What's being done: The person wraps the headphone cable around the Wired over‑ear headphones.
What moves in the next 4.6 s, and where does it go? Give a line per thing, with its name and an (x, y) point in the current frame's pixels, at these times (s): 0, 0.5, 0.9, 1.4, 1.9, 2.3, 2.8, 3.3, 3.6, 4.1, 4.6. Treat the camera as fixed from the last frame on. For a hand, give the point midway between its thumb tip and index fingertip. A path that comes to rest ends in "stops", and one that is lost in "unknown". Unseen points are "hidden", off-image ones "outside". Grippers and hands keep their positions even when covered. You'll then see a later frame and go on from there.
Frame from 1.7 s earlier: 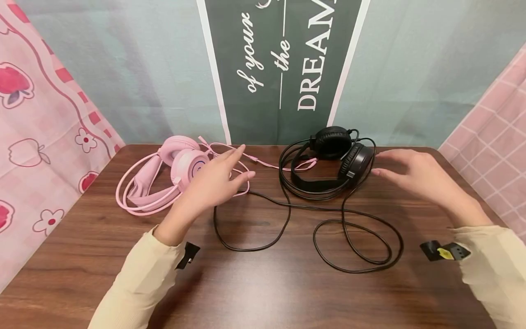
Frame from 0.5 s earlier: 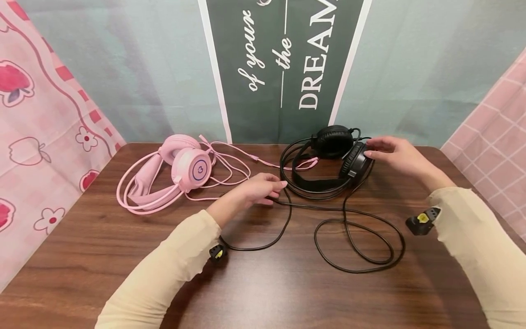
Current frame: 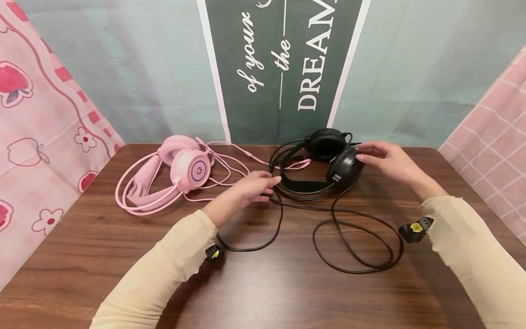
black wired over-ear headphones: (321, 165) (298, 166) (293, 166) (294, 167) (300, 165) (299, 165) (301, 166) (302, 170) (301, 174) stops
left hand: (282, 178) (259, 166) (252, 162) (256, 160) (262, 156) (264, 159) (266, 160) (263, 173) (258, 173) (254, 177) (252, 181)
right hand: (364, 151) (342, 159) (336, 163) (343, 160) (355, 156) (358, 158) (356, 160) (357, 160) (358, 159) (367, 155) (371, 155)

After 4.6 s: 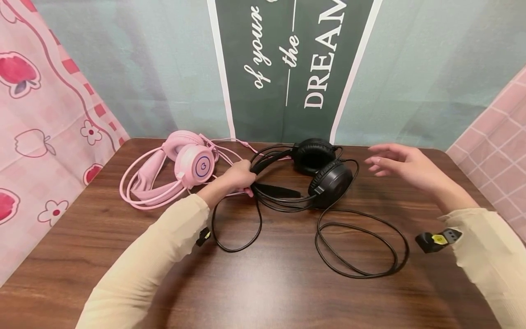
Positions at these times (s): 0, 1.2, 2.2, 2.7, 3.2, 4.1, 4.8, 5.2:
black wired over-ear headphones: (305, 175) (288, 147) (277, 139) (264, 132) (242, 124) (246, 137) (257, 143) (255, 146)
left hand: (257, 178) (241, 158) (227, 156) (217, 154) (198, 154) (200, 158) (209, 162) (209, 170)
right hand: (379, 155) (385, 153) (339, 218) (355, 211) (385, 188) (380, 176) (364, 186) (371, 183)

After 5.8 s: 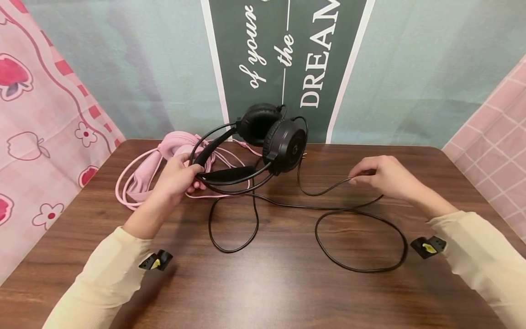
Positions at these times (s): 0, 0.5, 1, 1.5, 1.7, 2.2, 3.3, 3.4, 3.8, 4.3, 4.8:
black wired over-ear headphones: (254, 148) (247, 161) (264, 175) (278, 184) (283, 187) (293, 195) (282, 167) (277, 163) (272, 160) (266, 154) (261, 150)
left hand: (206, 166) (198, 158) (214, 163) (228, 162) (235, 163) (244, 166) (225, 163) (222, 162) (218, 164) (213, 163) (209, 163)
right hand: (358, 181) (379, 150) (358, 129) (347, 130) (343, 133) (339, 139) (354, 149) (355, 150) (356, 154) (360, 158) (369, 164)

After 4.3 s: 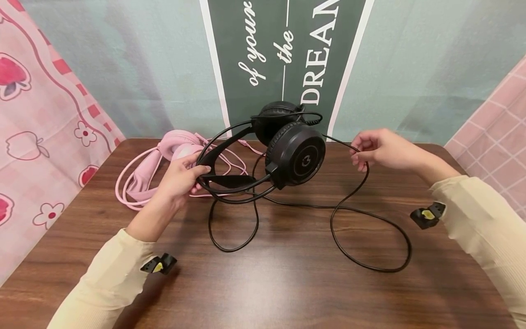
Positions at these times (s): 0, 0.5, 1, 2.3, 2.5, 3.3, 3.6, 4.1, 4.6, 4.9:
black wired over-ear headphones: (265, 153) (261, 148) (244, 140) (230, 136) (228, 136) (222, 133) (222, 133) (223, 133) (222, 123) (228, 122)
left hand: (213, 162) (209, 161) (197, 159) (184, 158) (183, 160) (179, 161) (178, 161) (181, 160) (185, 158) (188, 150)
right hand: (361, 156) (370, 162) (380, 164) (392, 161) (389, 161) (384, 169) (385, 171) (385, 174) (373, 176) (362, 185)

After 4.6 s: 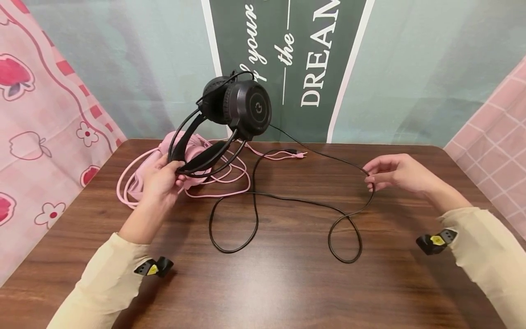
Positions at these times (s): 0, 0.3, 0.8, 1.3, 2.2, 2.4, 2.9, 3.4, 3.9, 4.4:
black wired over-ear headphones: (224, 123) (229, 123) (243, 128) (258, 137) (278, 159) (279, 163) (277, 170) (274, 173) (275, 168) (278, 171)
left hand: (186, 158) (189, 150) (202, 148) (215, 149) (230, 156) (231, 157) (229, 160) (228, 162) (230, 160) (233, 161)
right hand: (373, 177) (362, 186) (354, 186) (339, 174) (338, 153) (338, 151) (348, 143) (352, 143) (334, 151) (335, 138)

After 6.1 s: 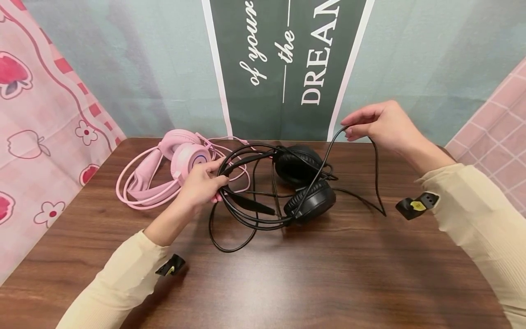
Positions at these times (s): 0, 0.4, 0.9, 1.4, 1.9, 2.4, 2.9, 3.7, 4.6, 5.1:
black wired over-ear headphones: (279, 186) (281, 190) (283, 194) (287, 196) (295, 197) (302, 199) (303, 197) (286, 180) (261, 158) (272, 168)
left hand: (231, 169) (233, 172) (235, 174) (239, 174) (247, 172) (254, 173) (253, 173) (232, 168) (210, 164) (219, 171)
right hand: (350, 128) (360, 122) (362, 115) (350, 116) (338, 131) (329, 144) (332, 151) (356, 148) (375, 149) (362, 138)

